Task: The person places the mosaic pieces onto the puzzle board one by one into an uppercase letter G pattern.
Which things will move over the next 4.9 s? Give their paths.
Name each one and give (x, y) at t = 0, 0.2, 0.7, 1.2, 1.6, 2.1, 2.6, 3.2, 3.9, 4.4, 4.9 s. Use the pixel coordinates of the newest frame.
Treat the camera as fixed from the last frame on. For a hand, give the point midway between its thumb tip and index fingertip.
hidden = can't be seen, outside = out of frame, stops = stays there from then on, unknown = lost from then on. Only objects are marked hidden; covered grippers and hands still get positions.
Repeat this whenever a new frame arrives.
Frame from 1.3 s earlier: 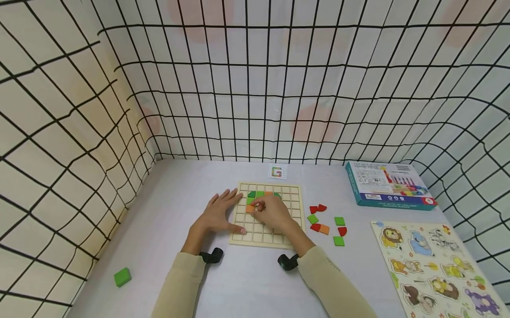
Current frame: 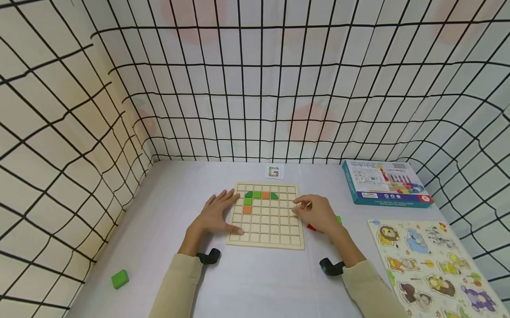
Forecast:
light green square tile: (310, 218) (310, 218) (310, 218) (309, 218) (306, 217) (305, 213) (292, 210) (269, 211) (251, 216) (247, 217) (246, 218)
right hand: (296, 207) (304, 210) (318, 215) (313, 217) (312, 217) (309, 214) (295, 211) (273, 213) (255, 217) stops

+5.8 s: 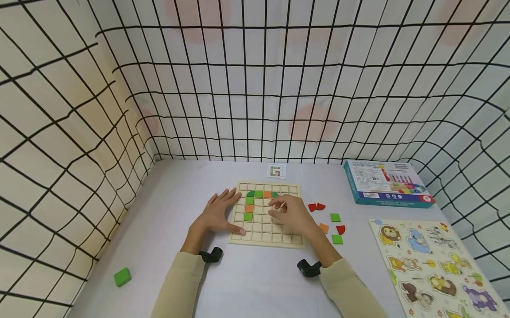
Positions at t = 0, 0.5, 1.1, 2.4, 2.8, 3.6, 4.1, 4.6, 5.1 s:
red quarter-circle tile: (310, 228) (310, 228) (310, 228) (314, 217) (312, 217) (282, 210) (259, 217) (247, 224) (247, 224)
right hand: (273, 209) (295, 207) (310, 220) (317, 221) (318, 219) (287, 213) (264, 219) (252, 225) (253, 227)

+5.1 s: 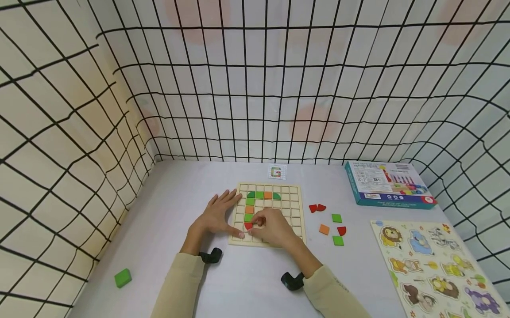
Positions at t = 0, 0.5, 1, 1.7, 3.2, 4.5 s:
light green square tile: (336, 218) (336, 218) (336, 218) hidden (335, 216) (298, 211)
right hand: (253, 227) (253, 227) (258, 224) (306, 212) (338, 217) (302, 213)

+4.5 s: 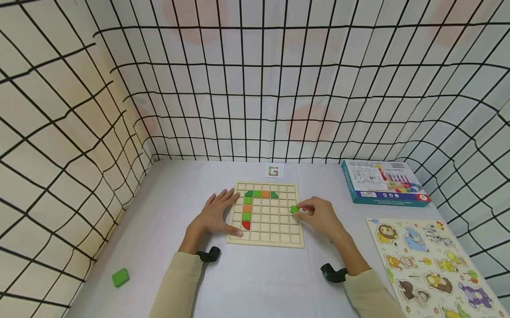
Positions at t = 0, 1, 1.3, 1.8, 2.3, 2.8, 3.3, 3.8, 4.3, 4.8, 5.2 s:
light green square tile: (295, 209) (259, 224) stops
orange square tile: (321, 227) (321, 227) (321, 227) (321, 227) (321, 227) (321, 227) (321, 227) (321, 227) (322, 227) (319, 222) (309, 219)
right hand: (299, 211) (262, 225) (259, 226) (259, 226) (265, 222) (287, 215) (309, 218) (320, 223) (324, 226) (321, 223) (311, 219)

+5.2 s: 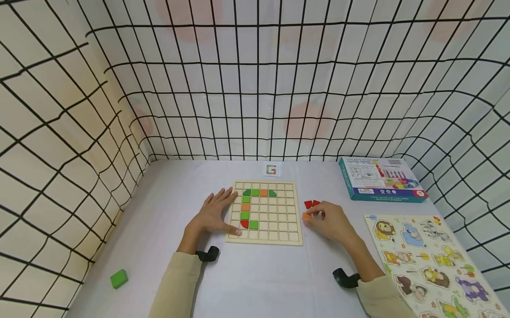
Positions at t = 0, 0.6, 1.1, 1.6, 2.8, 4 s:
orange square tile: (307, 216) (288, 215) (275, 218) (264, 223) stops
right hand: (309, 217) (290, 217) (275, 221) (266, 225) (280, 219) (339, 215)

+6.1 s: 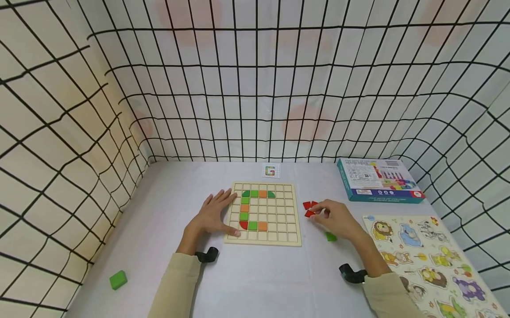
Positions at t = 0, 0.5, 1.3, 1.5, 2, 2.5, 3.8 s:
red quarter-circle tile: (309, 214) (291, 218) (274, 225) stops
right hand: (315, 214) (296, 219) (278, 224) (277, 224) (275, 225) (278, 222) (331, 232)

